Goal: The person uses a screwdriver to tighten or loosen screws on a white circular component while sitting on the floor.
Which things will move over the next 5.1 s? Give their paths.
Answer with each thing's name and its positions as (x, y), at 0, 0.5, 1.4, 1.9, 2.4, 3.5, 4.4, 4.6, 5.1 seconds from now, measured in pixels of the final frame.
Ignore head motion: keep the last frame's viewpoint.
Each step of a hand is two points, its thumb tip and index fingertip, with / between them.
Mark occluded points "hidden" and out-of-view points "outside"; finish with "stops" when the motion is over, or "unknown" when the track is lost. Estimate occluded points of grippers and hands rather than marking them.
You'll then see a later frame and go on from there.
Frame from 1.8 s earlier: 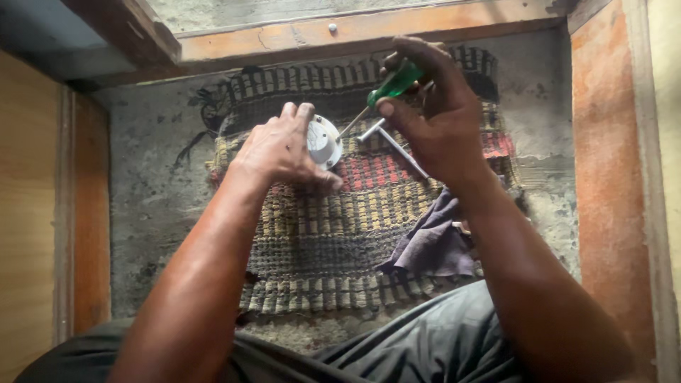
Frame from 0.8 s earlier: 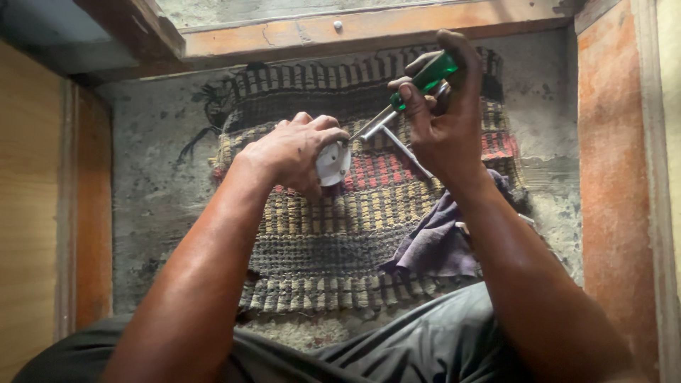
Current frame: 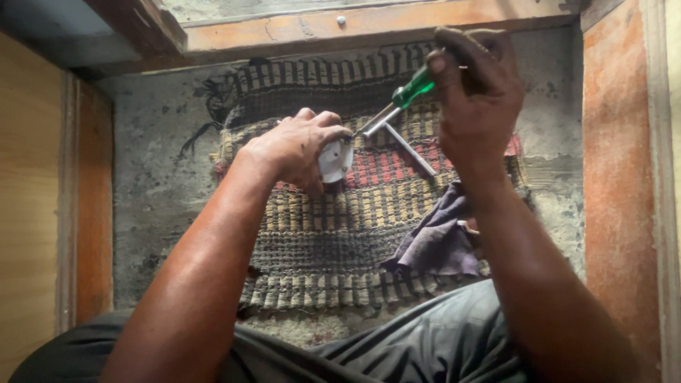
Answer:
white round metal component: (331, 161) (321, 153) (319, 150) (319, 150) (320, 150) (325, 154) (333, 141) stops
left hand: (313, 201)/(350, 136) (308, 150)/(312, 120) (293, 130)/(304, 120) (303, 131)/(306, 117) (296, 129)/(302, 121) (327, 189)/(328, 124) (328, 170)/(349, 135) (321, 179)/(351, 151) (325, 180)/(350, 154)
right hand: (432, 58)/(439, 30) (469, 61)/(465, 17) (409, 78)/(448, 21) (418, 77)/(455, 27) (409, 81)/(441, 35) (422, 92)/(424, 58) (418, 78)/(455, 6) (412, 81)/(463, 15) (404, 85)/(441, 24)

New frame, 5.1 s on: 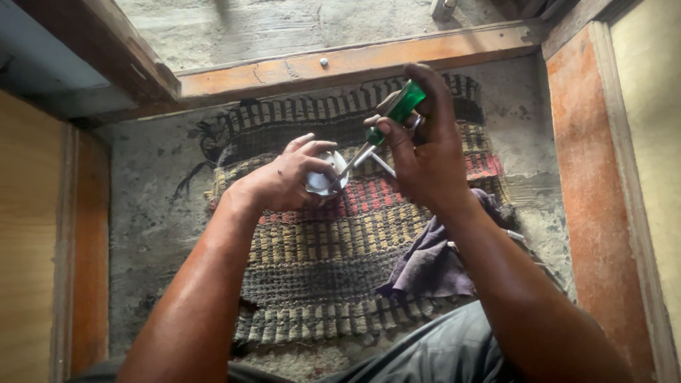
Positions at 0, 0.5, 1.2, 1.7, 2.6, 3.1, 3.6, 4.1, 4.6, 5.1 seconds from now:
green-handled screwdriver: (380, 131) (380, 135) (383, 132) (385, 135) (387, 132) (387, 132) (390, 132) (391, 130) (390, 127) (393, 122)
left hand: (318, 211)/(340, 184) (312, 214)/(340, 188) (315, 214)/(337, 159) (325, 210)/(315, 147) (331, 202)/(330, 143) (331, 198)/(328, 138) (332, 199)/(327, 138) (333, 201)/(325, 139) (326, 214)/(333, 132) (332, 191)/(307, 135)
right hand: (384, 122)/(412, 70) (376, 129)/(401, 77) (425, 100)/(417, 76) (392, 123)/(418, 49) (390, 119)/(423, 75) (387, 120)/(418, 77) (416, 95)/(417, 70) (440, 86)/(430, 61) (431, 92)/(427, 66) (404, 108)/(425, 61)

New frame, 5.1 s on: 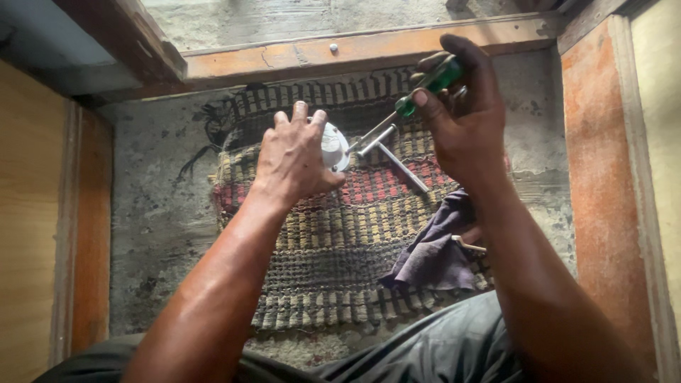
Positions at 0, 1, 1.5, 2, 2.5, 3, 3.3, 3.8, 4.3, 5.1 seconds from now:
white round metal component: (328, 147) (334, 161) (335, 162) (336, 164) (336, 164) (332, 147) (334, 160) (336, 169) (340, 174) (342, 178)
green-handled screwdriver: (405, 107) (403, 119) (402, 119) (412, 119) (412, 116) (424, 101) (412, 108) (402, 114) (400, 116) (403, 126)
left hand: (337, 179)/(314, 120) (337, 193)/(356, 165) (337, 195)/(357, 167) (335, 200)/(356, 172) (329, 205)/(356, 147) (337, 176)/(323, 121) (354, 194)/(323, 136) (336, 206)/(355, 171) (340, 206)/(360, 173) (341, 214)/(360, 174)
right hand: (418, 93)/(443, 44) (412, 97)/(434, 59) (408, 97)/(432, 59) (449, 69)/(456, 51) (471, 72)/(459, 44) (433, 85)/(495, 31) (419, 94)/(469, 39) (403, 103)/(451, 48) (397, 104)/(441, 53) (428, 83)/(427, 61)

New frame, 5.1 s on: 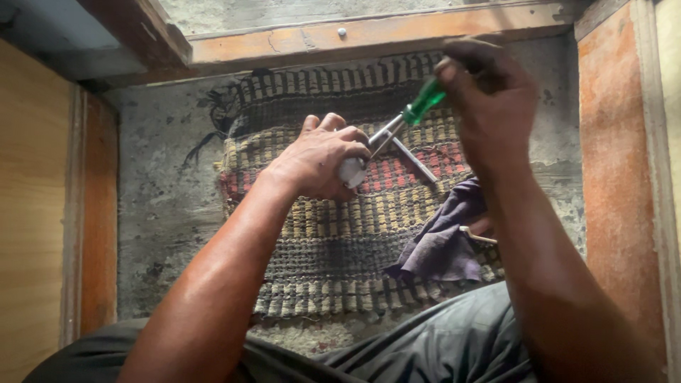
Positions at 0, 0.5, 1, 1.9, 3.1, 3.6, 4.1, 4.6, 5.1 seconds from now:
white round metal component: (348, 167) (347, 169) (346, 167) (340, 145) (345, 166) (345, 165) (340, 144) (336, 157) (337, 162)
green-handled screwdriver: (413, 113) (411, 112) (415, 110) (428, 95) (418, 112) (416, 109) (443, 85) (426, 105) (410, 103)
left hand: (346, 203)/(366, 164) (346, 204)/(366, 164) (346, 204)/(366, 162) (355, 171)/(330, 118) (345, 196)/(363, 165) (346, 196)/(363, 162) (348, 179)/(337, 121) (345, 194)/(330, 124) (342, 195)/(355, 155)
right hand: (440, 68)/(440, 45) (456, 66)/(450, 47) (467, 70)/(466, 35) (431, 76)/(488, 25) (443, 66)/(450, 45) (459, 64)/(455, 39) (464, 61)/(501, 11) (441, 74)/(466, 30) (433, 79)/(461, 38)

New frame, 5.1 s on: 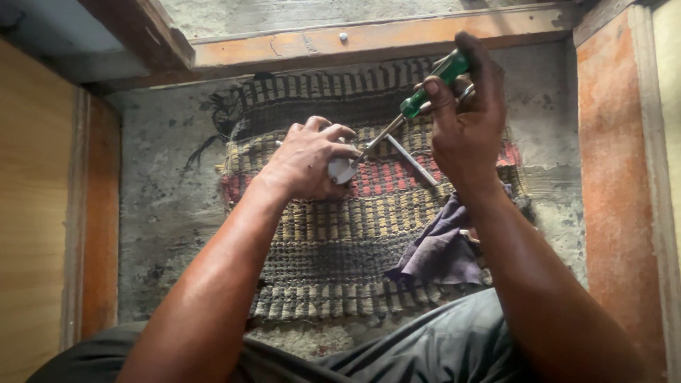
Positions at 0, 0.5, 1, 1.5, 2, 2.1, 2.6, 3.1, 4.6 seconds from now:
green-handled screwdriver: (411, 107) (406, 112) (404, 105) (431, 93) (414, 104) (412, 104) (418, 103) (405, 116) (432, 105)
left hand: (343, 198)/(356, 158) (339, 201)/(356, 160) (323, 200)/(361, 153) (365, 191)/(338, 133) (342, 204)/(366, 160) (342, 203)/(366, 162) (339, 203)/(366, 162) (342, 205)/(366, 166) (343, 202)/(334, 127)
right hand: (434, 84)/(461, 44) (427, 79)/(445, 45) (406, 107)/(447, 33) (428, 85)/(488, 33) (399, 104)/(453, 49) (398, 107)/(451, 49) (408, 94)/(462, 45) (413, 88)/(436, 55) (435, 77)/(479, 33)

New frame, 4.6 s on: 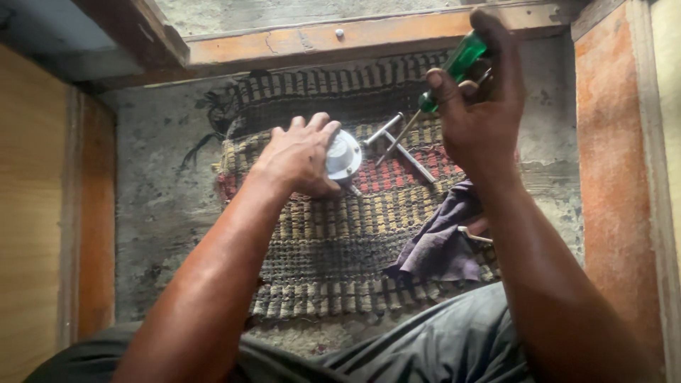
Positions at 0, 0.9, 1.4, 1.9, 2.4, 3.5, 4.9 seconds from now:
white round metal component: (338, 155) (350, 168) (348, 169) (348, 168) (342, 148) (349, 170) (336, 162)
green-handled screwdriver: (429, 101) (419, 106) (418, 103) (423, 106) (444, 81) (406, 104) (388, 198)
left hand: (341, 199)/(331, 124) (344, 203)/(366, 154) (345, 204)/(366, 153) (341, 199)/(367, 154) (349, 184)/(346, 122) (354, 204)/(366, 161) (311, 150)/(314, 140)
right hand: (432, 73)/(476, 27) (420, 82)/(458, 46) (471, 65)/(463, 47) (467, 60)/(458, 50) (449, 63)/(519, 6) (393, 99)/(435, 48) (365, 169)/(370, 162)

